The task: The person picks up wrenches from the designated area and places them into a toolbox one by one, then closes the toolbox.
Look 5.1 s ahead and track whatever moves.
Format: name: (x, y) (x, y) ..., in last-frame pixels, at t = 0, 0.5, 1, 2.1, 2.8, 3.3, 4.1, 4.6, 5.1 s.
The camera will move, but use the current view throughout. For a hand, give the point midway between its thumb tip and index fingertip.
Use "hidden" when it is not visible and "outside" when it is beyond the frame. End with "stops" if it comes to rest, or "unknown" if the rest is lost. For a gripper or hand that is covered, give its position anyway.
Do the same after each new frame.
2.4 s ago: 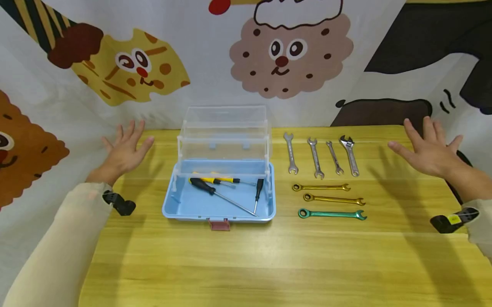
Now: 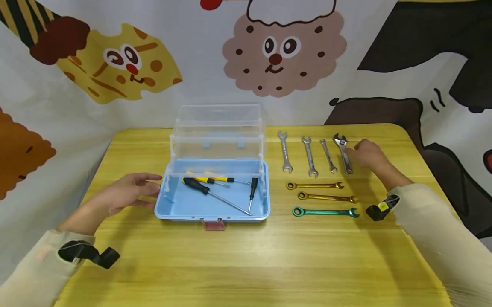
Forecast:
silver adjustable wrench: (344, 153) (344, 153) (346, 152) (348, 143) (346, 123) (320, 103) (261, 98) (229, 102) (215, 112)
right hand: (352, 154) (344, 162) (347, 158) (354, 144) (349, 124) (325, 107) (264, 99) (233, 102) (219, 111)

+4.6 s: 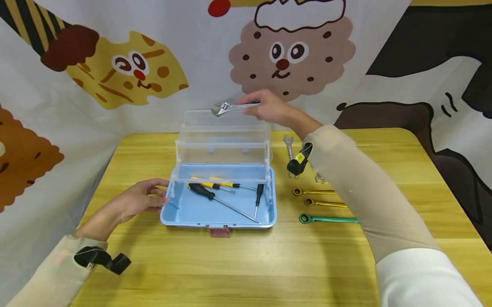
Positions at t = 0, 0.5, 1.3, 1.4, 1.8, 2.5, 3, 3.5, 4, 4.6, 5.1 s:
silver adjustable wrench: (235, 107) (221, 117) (220, 123) stops
right hand: (240, 106) (225, 116) (229, 121) (230, 120) (231, 117) (278, 120) (309, 137) (330, 149) (340, 169) (339, 169) (346, 161)

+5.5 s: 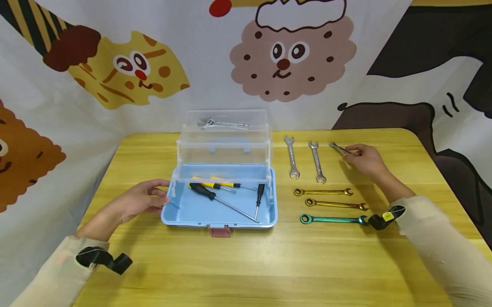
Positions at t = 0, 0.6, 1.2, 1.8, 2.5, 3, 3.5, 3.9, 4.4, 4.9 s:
small silver wrench: (344, 151) (346, 148) (346, 138) (338, 124) (317, 110) (298, 105) (273, 105) (262, 104) (244, 110) (243, 111)
right hand: (347, 153) (348, 147) (347, 137) (340, 124) (319, 112) (300, 105) (276, 107) (263, 105) (246, 110) (249, 107)

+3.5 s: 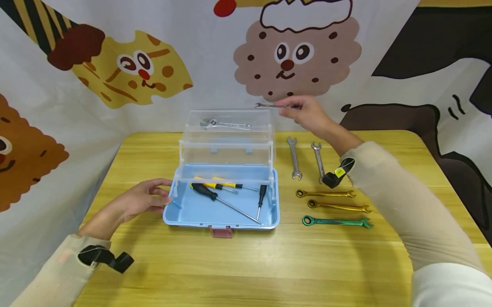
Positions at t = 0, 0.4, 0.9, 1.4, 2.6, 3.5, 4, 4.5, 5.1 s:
small silver wrench: (277, 106) (265, 104) (247, 110) (246, 112) (243, 121) stops
right hand: (279, 107) (266, 106) (249, 110) (252, 108) (264, 112) (291, 136) (312, 157) (321, 179) (331, 178)

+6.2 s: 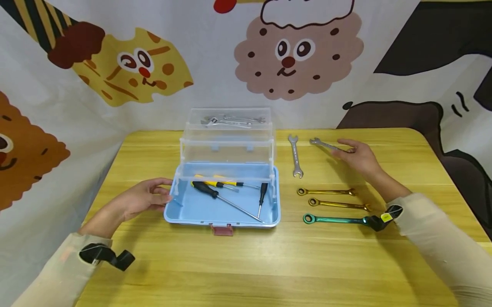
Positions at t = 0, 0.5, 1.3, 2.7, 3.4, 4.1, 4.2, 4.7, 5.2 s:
silver open-ended wrench: (331, 148) (331, 148) (330, 137) (300, 116) (267, 119) (242, 125) (240, 127) (235, 134) (230, 130)
right hand: (337, 146) (337, 150) (338, 140) (308, 118) (276, 121) (248, 126) (246, 127) (241, 135) (244, 125)

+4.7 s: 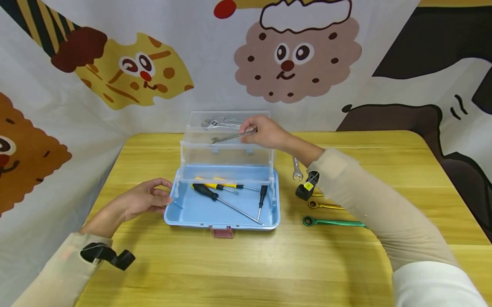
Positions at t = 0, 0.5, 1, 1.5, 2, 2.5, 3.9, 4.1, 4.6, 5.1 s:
silver open-ended wrench: (296, 164) (296, 164) (296, 164) (296, 164) (296, 164) (296, 164) (303, 156) (309, 152) (321, 147) (323, 149)
right hand: (241, 137) (244, 127) (245, 137) (246, 139) (253, 128) (284, 134) (310, 171) (316, 163) (327, 146) (328, 151)

